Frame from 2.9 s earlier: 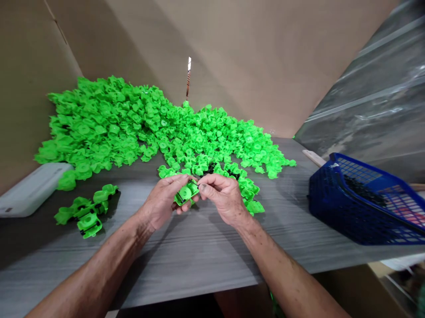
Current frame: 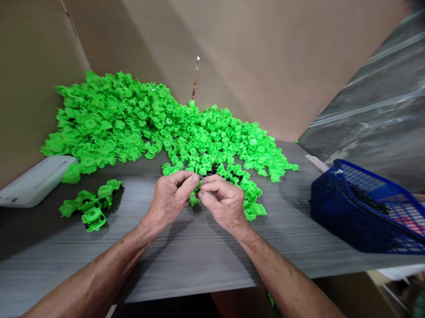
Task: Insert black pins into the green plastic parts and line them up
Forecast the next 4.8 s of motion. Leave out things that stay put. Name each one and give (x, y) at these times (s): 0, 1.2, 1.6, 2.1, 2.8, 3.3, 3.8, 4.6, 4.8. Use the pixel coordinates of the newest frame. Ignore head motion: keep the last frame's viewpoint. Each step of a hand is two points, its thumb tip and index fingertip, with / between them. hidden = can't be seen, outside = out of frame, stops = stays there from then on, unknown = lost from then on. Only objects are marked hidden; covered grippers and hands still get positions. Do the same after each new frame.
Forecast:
green plastic part: (196, 188) (200, 183) (199, 184) (199, 183) (166, 167) (150, 183) (134, 198) stops
green plastic part: hidden hidden hidden hidden (170, 197) (170, 197) (178, 196) (195, 193) (195, 193)
left hand: (200, 178)/(200, 186) (195, 184)/(203, 179) (198, 184)/(202, 179) (198, 184)/(201, 178) (170, 173)/(174, 166) (157, 186)/(165, 178) (163, 195)/(172, 189) (205, 191)/(203, 187) (204, 191)/(201, 185)
right hand: (201, 192)/(200, 194) (207, 189)/(202, 188) (206, 188)/(201, 187) (208, 190)/(202, 187) (211, 185)/(206, 186) (200, 190)/(192, 188) (207, 189)/(200, 186) (204, 192)/(201, 195) (204, 193)/(200, 196)

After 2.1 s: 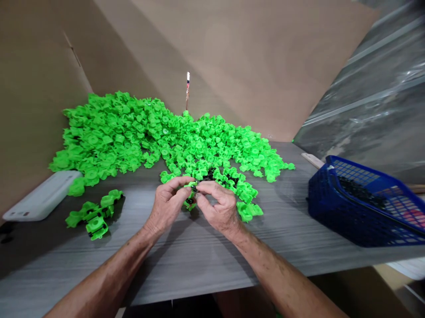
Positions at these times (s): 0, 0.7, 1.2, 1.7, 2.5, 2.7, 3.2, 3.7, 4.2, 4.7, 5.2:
green plastic part: (190, 187) (162, 175) (147, 191) (134, 206) stops
green plastic part: hidden (167, 203) (167, 203) (174, 201) (188, 197) (189, 197) (190, 196) (191, 190) (192, 191) (169, 188) (170, 186)
small black pin: hidden hidden hidden (202, 190) (193, 192) (193, 192) hidden hidden hidden hidden hidden
left hand: (191, 189)/(195, 183) (166, 180)/(170, 173) (155, 193)/(162, 186) (161, 202)/(170, 196) (197, 195)/(197, 191) (197, 195)/(196, 190) (195, 186)/(197, 189) (191, 187)/(193, 184) (189, 187)/(193, 185) (183, 182)/(173, 184) (183, 189)/(174, 183)
right hand: (201, 193)/(194, 191) (206, 189)/(201, 191) (198, 194)/(190, 194) (204, 193)/(197, 191) (197, 196)/(195, 198) (198, 197)/(194, 199) (198, 197)/(192, 202) (194, 198)/(192, 200) (195, 197)/(192, 203) (205, 189)/(200, 189) (194, 189)/(193, 190)

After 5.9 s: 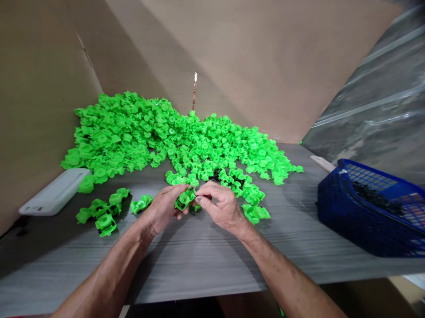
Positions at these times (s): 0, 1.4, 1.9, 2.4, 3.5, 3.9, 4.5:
green plastic part: (185, 199) (191, 198) (192, 199) hidden (138, 195) stops
left hand: (191, 186)/(195, 191) (195, 189)/(196, 198) (194, 188)/(197, 195) (152, 192)/(151, 197) (190, 204)/(196, 198) (188, 203)/(192, 201) (200, 205)/(197, 203)
right hand: (198, 196)/(196, 200) (196, 199)/(193, 204) (195, 198)/(192, 204) (207, 191)/(202, 189) (216, 194)/(205, 189) (221, 196)/(209, 193) (218, 195)/(209, 190)

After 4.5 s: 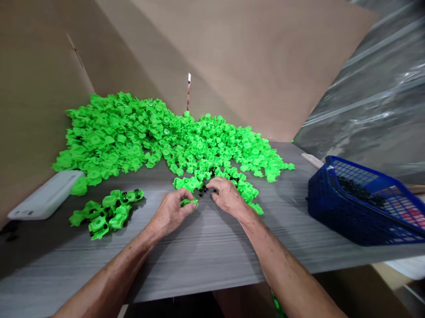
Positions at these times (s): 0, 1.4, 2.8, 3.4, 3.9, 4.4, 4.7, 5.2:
green plastic part: (189, 202) (185, 207) (186, 201) (187, 201) (187, 199) (185, 200) (185, 200) (178, 196)
small black pin: (205, 188) (193, 203) (191, 197) (191, 199) (192, 199) hidden hidden hidden
left hand: (195, 204)/(193, 202) (193, 193)/(197, 195) (194, 189)/(196, 192) (192, 187)/(195, 190) (192, 188)/(195, 189) (192, 187)/(195, 190) (190, 187)/(193, 189) (184, 182)/(182, 184)
right hand: (214, 194)/(205, 189) (195, 201)/(192, 206) (194, 200)/(191, 203) (195, 198)/(191, 200) (195, 198)/(191, 200) (193, 198)/(190, 203) (193, 196)/(191, 200) (202, 194)/(199, 193)

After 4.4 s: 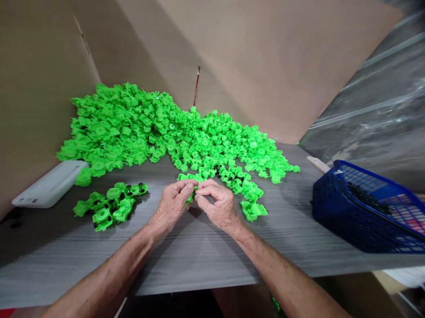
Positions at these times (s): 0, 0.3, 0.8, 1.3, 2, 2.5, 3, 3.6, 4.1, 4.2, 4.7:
small black pin: hidden hidden hidden (206, 186) (212, 181) (197, 192) (195, 193) hidden hidden hidden hidden
left hand: (199, 184)/(201, 187) (197, 183)/(199, 185) (191, 178)/(187, 180) (194, 189)/(187, 180) (192, 192)/(187, 184) (196, 193)/(195, 189) (197, 192)/(196, 187) (200, 182)/(195, 187) stops
right hand: (199, 195)/(196, 199) (199, 192)/(196, 197) (205, 191)/(202, 190) (211, 190)/(205, 191) (214, 183)/(210, 182) (201, 192)/(197, 194) (199, 193)/(195, 197) (196, 197)/(194, 196) (199, 196)/(199, 200) stops

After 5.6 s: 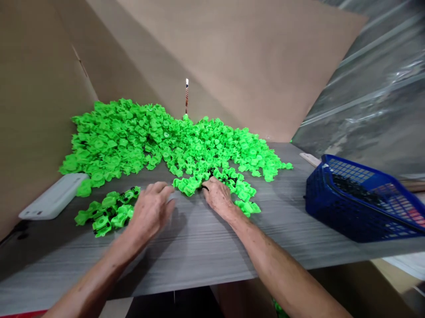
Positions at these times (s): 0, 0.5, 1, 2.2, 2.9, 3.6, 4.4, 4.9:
green plastic part: (154, 203) (140, 207) stops
green plastic part: (187, 186) (195, 182) (193, 185) (190, 190) (192, 186) (192, 189) (183, 182) (193, 186)
small black pin: hidden (206, 185) (205, 181) (195, 194) hidden hidden hidden hidden
left hand: (173, 198)/(174, 193) (192, 188)/(192, 179) (192, 191)/(193, 182) (199, 180)/(193, 185) (198, 178)/(194, 183) (198, 180)/(194, 185) (190, 180)/(184, 177) (193, 180)/(190, 185)
right hand: (204, 189)/(202, 190) (209, 187)/(206, 189) (207, 182)/(204, 182) (198, 191)/(193, 195) (197, 191)/(194, 194) (194, 193)/(196, 196) (191, 197)/(187, 197) (192, 197)/(188, 196)

